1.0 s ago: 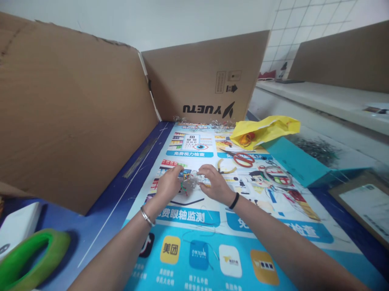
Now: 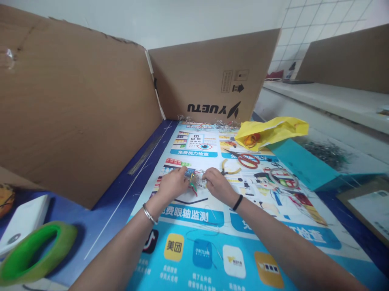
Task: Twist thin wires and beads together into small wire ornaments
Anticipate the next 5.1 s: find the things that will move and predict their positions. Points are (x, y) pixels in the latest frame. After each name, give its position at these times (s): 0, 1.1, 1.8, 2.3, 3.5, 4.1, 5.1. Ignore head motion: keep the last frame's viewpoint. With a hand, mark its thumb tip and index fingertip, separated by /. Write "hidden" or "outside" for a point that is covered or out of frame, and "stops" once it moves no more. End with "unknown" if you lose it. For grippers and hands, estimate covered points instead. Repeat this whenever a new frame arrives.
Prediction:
wire ornament with colored beads: (194, 182) (192, 173) (191, 164) (190, 163) (186, 168) (191, 168) (192, 169)
left hand: (186, 179)/(187, 172) (196, 178)/(194, 165) (183, 168)/(189, 165) (185, 168)/(189, 165) (174, 162)/(179, 165) (184, 170)/(182, 169) (185, 170)/(184, 165)
right hand: (210, 180)/(202, 181) (194, 164)/(191, 166) (204, 149)/(195, 156) (202, 150)/(192, 155) (205, 162)/(198, 164) (208, 161)/(202, 164) (208, 161)/(202, 164)

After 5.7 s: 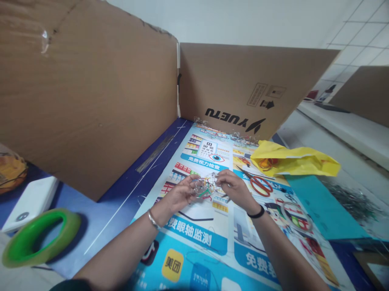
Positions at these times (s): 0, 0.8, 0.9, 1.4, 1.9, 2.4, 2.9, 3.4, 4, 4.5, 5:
left hand: (196, 193)/(198, 178) (196, 186)/(193, 181) (196, 185)/(192, 182) (198, 186)/(196, 177) (197, 185)/(196, 181) (192, 190)/(196, 184) (191, 197)/(200, 195) (193, 199)/(204, 195) (198, 176)/(214, 185) (196, 179)/(210, 184) (201, 185)/(206, 181)
right hand: (223, 183)/(218, 186) (226, 184)/(217, 187) (225, 184)/(216, 187) (225, 186)/(215, 188) (224, 185)/(213, 188) (222, 185)/(212, 188) (221, 186)/(212, 190) (221, 187)/(214, 189) (232, 183)/(221, 185) stops

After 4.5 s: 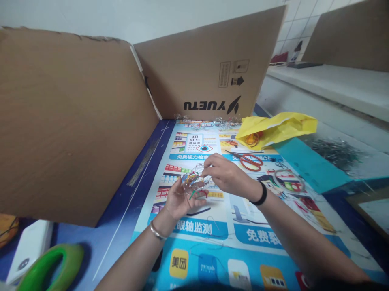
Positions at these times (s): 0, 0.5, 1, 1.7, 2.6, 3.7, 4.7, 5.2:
wire ornament with colored beads: (194, 183) (198, 183) (198, 188) (198, 186) (199, 182) (199, 181) (203, 165) (204, 165)
left hand: (181, 177)/(196, 177) (188, 181)/(193, 175) (191, 186)/(198, 180) (195, 189)/(192, 185) (187, 188)/(190, 176) (193, 194)/(189, 188) (196, 163)/(194, 162) (194, 164)/(194, 161)
right hand: (213, 171)/(202, 178) (215, 172)/(205, 178) (213, 175)/(204, 182) (213, 175)/(205, 182) (217, 169)/(206, 175) (216, 171)/(206, 177) (220, 164)/(216, 158) (219, 161)/(216, 159)

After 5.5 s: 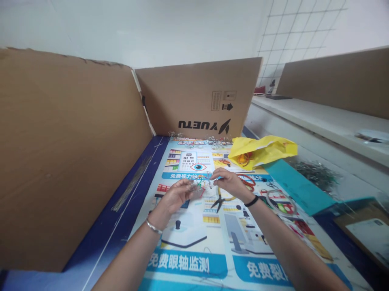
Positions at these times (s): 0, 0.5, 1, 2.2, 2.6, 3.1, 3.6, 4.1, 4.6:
wire ornament with colored beads: (201, 187) (200, 188) (198, 182) (199, 185) (199, 183) (197, 186) (196, 182) (199, 191) (201, 195)
left hand: (192, 188)/(190, 184) (192, 186)/(189, 182) (186, 183)/(185, 180) (185, 184)/(183, 182) (187, 186)/(185, 184) (189, 186)/(188, 184) (185, 183)/(183, 182) (189, 191)/(192, 180) (206, 213)/(201, 173)
right hand: (214, 182)/(211, 181) (215, 183)/(211, 181) (215, 180)/(212, 182) (220, 182)/(214, 185) (220, 180)/(213, 183) (212, 181)/(206, 184) (216, 181)/(210, 184) (216, 185)/(206, 191) (212, 190)/(202, 196)

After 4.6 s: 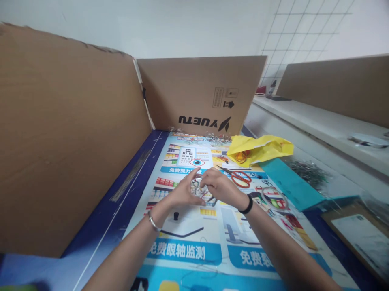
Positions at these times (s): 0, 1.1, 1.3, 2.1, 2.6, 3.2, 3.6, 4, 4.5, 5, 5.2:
wire ornament with colored beads: (200, 188) (205, 169) (204, 170) (205, 175) (206, 178) (204, 182) (204, 182) (199, 179) (198, 181) stops
left hand: (204, 205)/(200, 168) (194, 179)/(195, 166) (198, 183)/(191, 161) (194, 187)/(194, 181) (196, 190)/(198, 178) (198, 193)/(201, 179) (195, 191)/(192, 185) (187, 184)/(184, 184) (187, 185)/(184, 181) (190, 185)/(185, 180) (191, 184)/(185, 181)
right hand: (211, 184)/(201, 189) (220, 169)/(220, 168) (220, 170)/(220, 169) (219, 175)/(220, 171) (218, 177)/(219, 172) (215, 178)/(215, 175) (216, 179)/(215, 175) (216, 183)/(213, 174) stops

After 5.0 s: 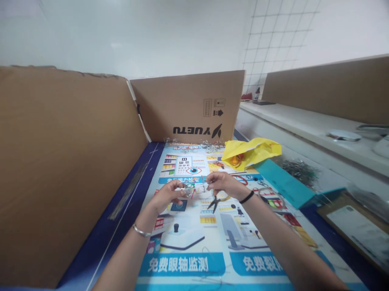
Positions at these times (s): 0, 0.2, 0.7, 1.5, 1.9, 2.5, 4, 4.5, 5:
wire ornament with colored beads: (194, 191) (195, 190) (196, 190) (193, 185) (191, 186) (192, 185) (190, 160) (190, 164) (191, 161)
left hand: (188, 194)/(182, 189) (188, 193)/(183, 190) (183, 185)/(184, 185) (184, 186)/(182, 185) (185, 186)/(183, 187) (182, 185)/(180, 185) (180, 157)/(178, 156) (186, 160)/(184, 160) (181, 160)/(180, 160)
right hand: (210, 188)/(207, 182) (210, 188)/(207, 182) (210, 188)/(208, 182) (206, 185)/(206, 182) (199, 188)/(198, 188) (204, 184)/(204, 184) (203, 157)/(202, 155) (196, 162)/(195, 162) (204, 158)/(204, 157)

